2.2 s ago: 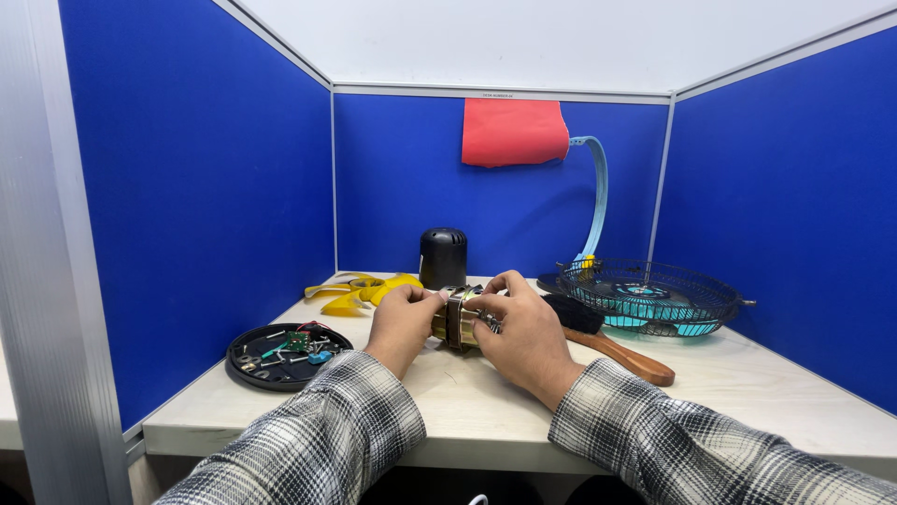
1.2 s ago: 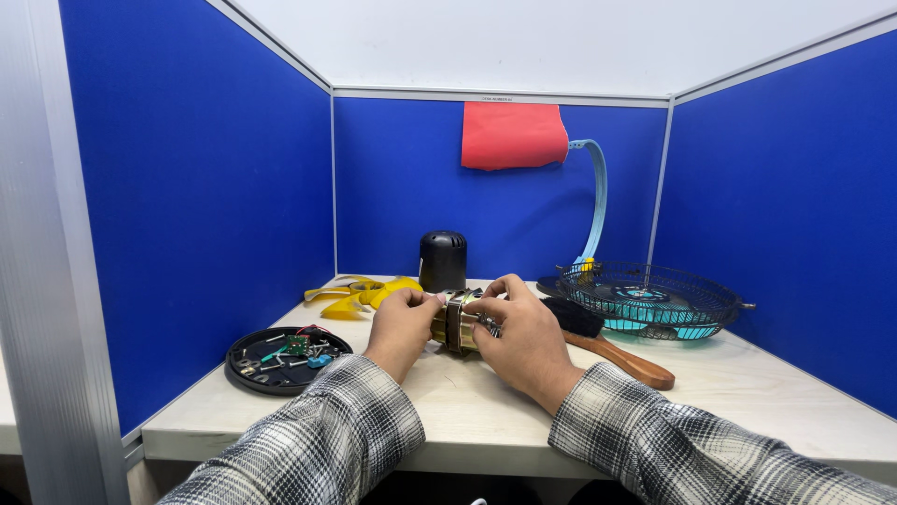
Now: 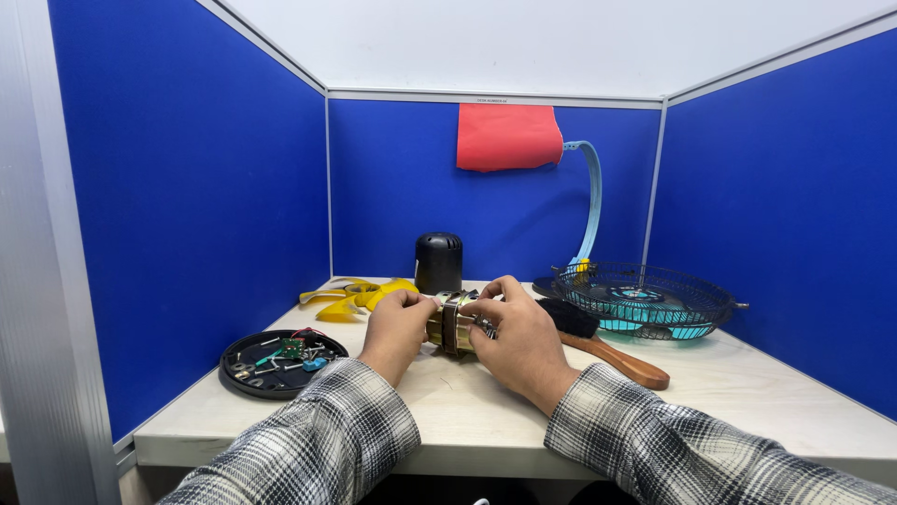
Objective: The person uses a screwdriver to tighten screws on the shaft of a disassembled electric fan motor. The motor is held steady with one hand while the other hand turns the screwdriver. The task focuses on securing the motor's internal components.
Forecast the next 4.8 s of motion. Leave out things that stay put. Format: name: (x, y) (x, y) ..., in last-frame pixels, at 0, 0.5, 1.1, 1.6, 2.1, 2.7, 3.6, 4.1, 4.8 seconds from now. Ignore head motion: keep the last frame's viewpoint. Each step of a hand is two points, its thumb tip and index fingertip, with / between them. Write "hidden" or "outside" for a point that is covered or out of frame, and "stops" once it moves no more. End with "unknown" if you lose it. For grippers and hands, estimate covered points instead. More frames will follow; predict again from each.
metal fan motor: (453, 323) (453, 322) (469, 318) (465, 318) (447, 316) (427, 309) stops
red and black screwdriver: hidden hidden (518, 331) (524, 285) (498, 300) (486, 314) stops
left hand: (437, 298)/(432, 308) (437, 306)/(433, 307) (486, 330)/(440, 298) (475, 329)/(436, 304) (460, 325)/(422, 300) (443, 318)/(399, 296) stops
right hand: (470, 332)/(469, 318) (470, 332)/(468, 317) (522, 346)/(518, 334) (542, 307)/(548, 314) (520, 311)/(521, 308) (513, 321)/(512, 311) (516, 309)/(518, 303) (511, 315)/(512, 311) (512, 315)/(513, 311)

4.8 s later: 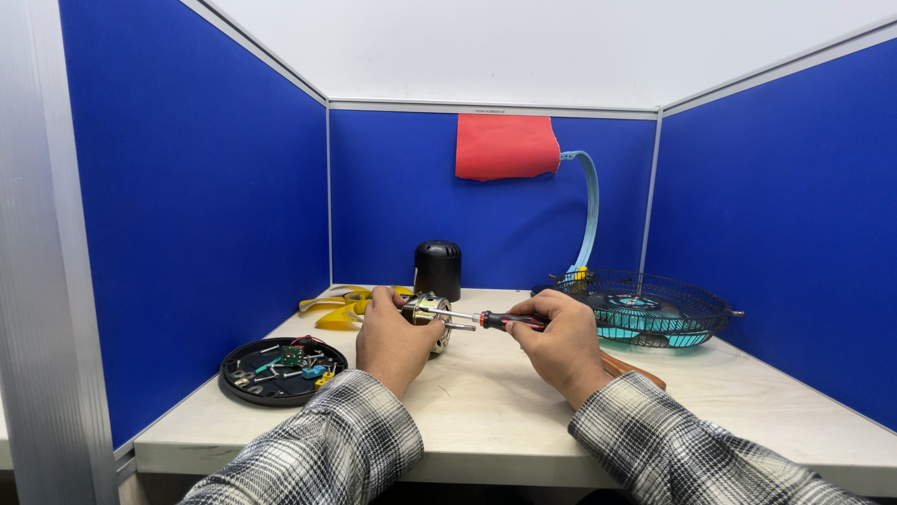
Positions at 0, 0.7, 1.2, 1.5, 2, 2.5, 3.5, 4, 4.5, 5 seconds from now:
red and black screwdriver: (488, 320) (485, 317) (487, 311) (486, 311) (485, 314) (484, 320) (476, 323) (474, 335) (470, 338) (470, 341)
right hand: (511, 323)/(512, 318) (506, 312)/(524, 292) (520, 300)/(534, 292) (511, 320)/(526, 289) (500, 315)/(516, 312) (498, 312)/(511, 318) (485, 339)/(484, 321) (473, 325)/(469, 351) (468, 345)/(481, 356) (470, 361)/(482, 366)

